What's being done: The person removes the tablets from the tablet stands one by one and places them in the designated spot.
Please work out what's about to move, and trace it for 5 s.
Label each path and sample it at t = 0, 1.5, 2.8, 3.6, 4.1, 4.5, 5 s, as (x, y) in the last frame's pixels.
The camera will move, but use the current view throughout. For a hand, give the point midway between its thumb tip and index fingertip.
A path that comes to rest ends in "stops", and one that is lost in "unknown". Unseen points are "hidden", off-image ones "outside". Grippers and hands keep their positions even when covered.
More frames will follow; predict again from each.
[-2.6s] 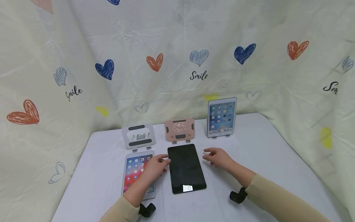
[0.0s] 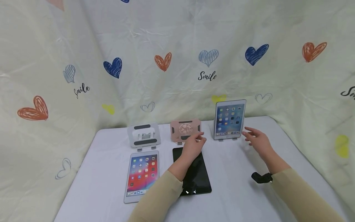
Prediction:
left hand: (210, 135) (224, 119) stops
right hand: (249, 130) (248, 113) (251, 115) (251, 116) (253, 116) (253, 116) (254, 119)

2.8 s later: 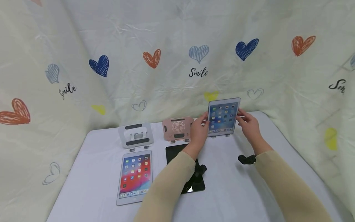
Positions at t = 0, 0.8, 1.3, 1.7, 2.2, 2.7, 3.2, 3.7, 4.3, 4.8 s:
white tablet with blue screen: (223, 117) (223, 117) (224, 117) (223, 118) (225, 121) (224, 123) (224, 127) (226, 132) (228, 142) (230, 149)
left hand: (214, 116) (213, 115) (214, 114) (214, 114) (214, 116) (214, 119) (214, 123) (215, 128) (216, 137) (217, 145)
right hand: (243, 111) (243, 112) (244, 112) (245, 112) (246, 115) (246, 116) (246, 119) (246, 124) (247, 132) (248, 139)

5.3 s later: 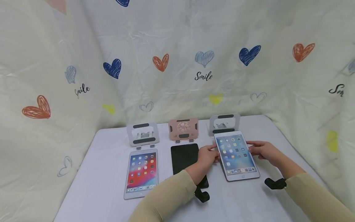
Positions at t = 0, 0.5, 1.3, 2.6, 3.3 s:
left hand: (224, 150) (225, 153) (225, 158) stops

